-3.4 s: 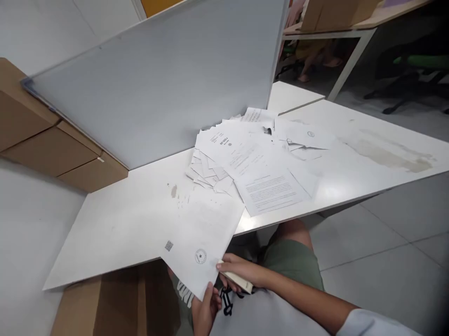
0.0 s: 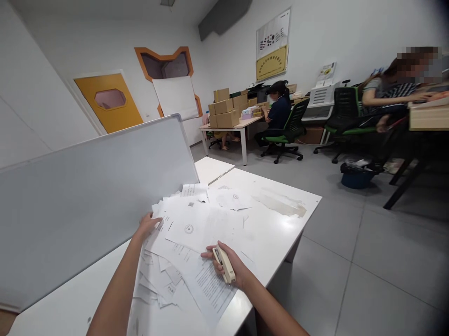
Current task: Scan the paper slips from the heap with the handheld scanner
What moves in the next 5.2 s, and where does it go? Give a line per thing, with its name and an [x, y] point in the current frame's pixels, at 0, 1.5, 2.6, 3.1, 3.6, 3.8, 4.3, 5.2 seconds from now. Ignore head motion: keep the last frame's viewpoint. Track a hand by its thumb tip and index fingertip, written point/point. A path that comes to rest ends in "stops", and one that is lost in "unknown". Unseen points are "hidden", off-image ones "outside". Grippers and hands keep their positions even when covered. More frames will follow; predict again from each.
cream stapler-like handheld scanner: [224, 264] [225, 266] [225, 293] outside outside outside outside outside
right hand: [217, 240]/[210, 247] [219, 246]/[212, 253] [218, 270]/[214, 274] outside outside outside outside outside

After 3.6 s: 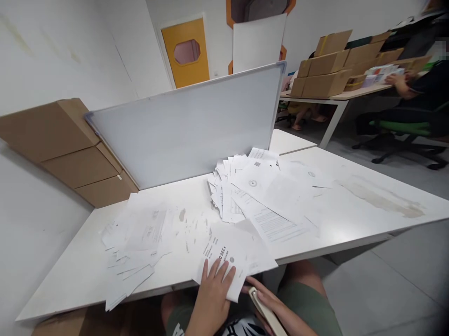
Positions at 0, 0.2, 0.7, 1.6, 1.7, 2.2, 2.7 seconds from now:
cream stapler-like handheld scanner: [267, 313] [269, 307] [281, 312] [274, 306] [268, 304] [263, 310] [253, 310]
left hand: [222, 291]/[235, 266] [213, 292]/[236, 280] [208, 271]/[230, 274] [219, 269]/[215, 264] [216, 266]/[212, 261] [217, 272]/[213, 269] [214, 280]/[209, 270]
right hand: [255, 291]/[244, 279] [258, 282]/[244, 276] [271, 288]/[258, 287] [258, 285]/[243, 277] [258, 283]/[240, 271] [251, 292]/[244, 307] [242, 289]/[238, 306]

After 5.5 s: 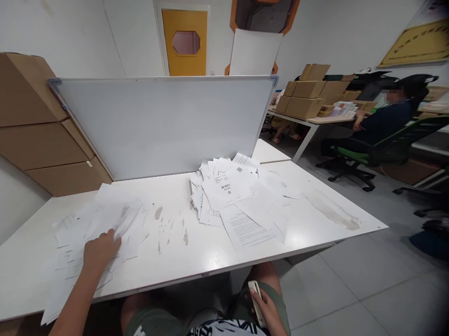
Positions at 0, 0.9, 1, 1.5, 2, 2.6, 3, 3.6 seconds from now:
cream stapler-like handheld scanner: [257, 303] [255, 297] [249, 299] [218, 297] [221, 296] [213, 301] [215, 298] [225, 278]
grayish printed paper slip: [116, 224] [137, 220] [157, 239] [181, 250] [180, 249] [184, 251] [192, 261] [206, 248]
left hand: [120, 237]/[112, 234] [123, 237]/[126, 231] [143, 256]/[151, 245] [159, 277]/[172, 257] [165, 266]/[168, 255] [173, 276]/[176, 260] [173, 287]/[187, 275] [187, 280]/[200, 267]
right hand: [250, 288]/[248, 294] [249, 290]/[248, 291] [243, 293]/[241, 291] [215, 291]/[207, 290] [215, 285]/[211, 286] [207, 284]/[201, 292] [211, 279]/[201, 304] [222, 272]/[215, 263]

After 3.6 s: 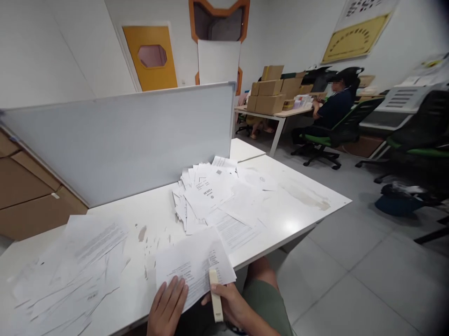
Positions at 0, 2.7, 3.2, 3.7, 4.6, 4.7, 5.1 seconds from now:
cream stapler-like handheld scanner: [216, 295] hidden [253, 299] [240, 303] [209, 314] [212, 314] outside
grayish printed paper slip: [194, 266] [229, 229] stops
white slip with dense paragraphs: [95, 245] [81, 250] [91, 246] [163, 285] [165, 303] [164, 302] [173, 297]
left hand: [177, 309]/[188, 290] [100, 254]/[113, 235] [101, 243]/[111, 224] [172, 298]/[186, 276] [154, 329]/[149, 329] [156, 328]/[146, 328] [165, 331]/[158, 320]

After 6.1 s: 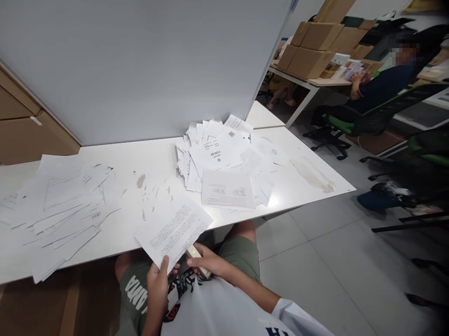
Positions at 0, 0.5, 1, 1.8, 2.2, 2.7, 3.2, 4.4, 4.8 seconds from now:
cream stapler-like handheld scanner: [199, 261] [199, 265] [200, 266] [187, 260] [185, 262] [186, 257] hidden [169, 255] [145, 253]
white slip with dense paragraphs: [173, 231] [171, 235] [185, 237] [187, 227] [187, 223] [190, 219] [192, 227] [235, 188] [228, 163]
left hand: [170, 254]/[169, 252] [168, 257]/[168, 257] [171, 259]/[170, 256] [190, 263]/[186, 249] [195, 257]/[192, 266] [189, 249]/[192, 253] unknown
right hand: [188, 262]/[185, 253] [192, 258]/[183, 262] [191, 257]/[184, 258] [183, 254]/[174, 253] [182, 249]/[173, 252] [195, 230]/[181, 236] [198, 240]/[195, 251] [229, 204]/[224, 218] [228, 171]/[221, 177]

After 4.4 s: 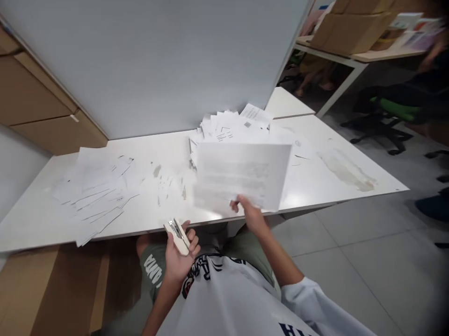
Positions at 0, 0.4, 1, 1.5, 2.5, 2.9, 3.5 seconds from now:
cream stapler-like handheld scanner: [177, 236] [157, 233] [169, 234] [162, 218] [188, 218] [186, 245] [187, 243]
white slip with dense paragraphs: [241, 176] [237, 153] [232, 172] stops
white slip with faint table: [95, 168] [95, 168] [95, 168] [95, 168] [150, 205] [166, 221] [166, 221]
left hand: [172, 231]/[187, 223] [139, 229]/[168, 214] [163, 230]/[169, 220] [144, 208]/[145, 199] [140, 235]/[153, 218] [154, 247]/[157, 230] [150, 250]/[160, 228]
right hand: [237, 194]/[231, 208] [238, 162]/[231, 168] [170, 236]/[171, 240] [160, 224]/[159, 223] [184, 217]/[183, 222] [182, 245]/[183, 249] [183, 239]/[182, 249]

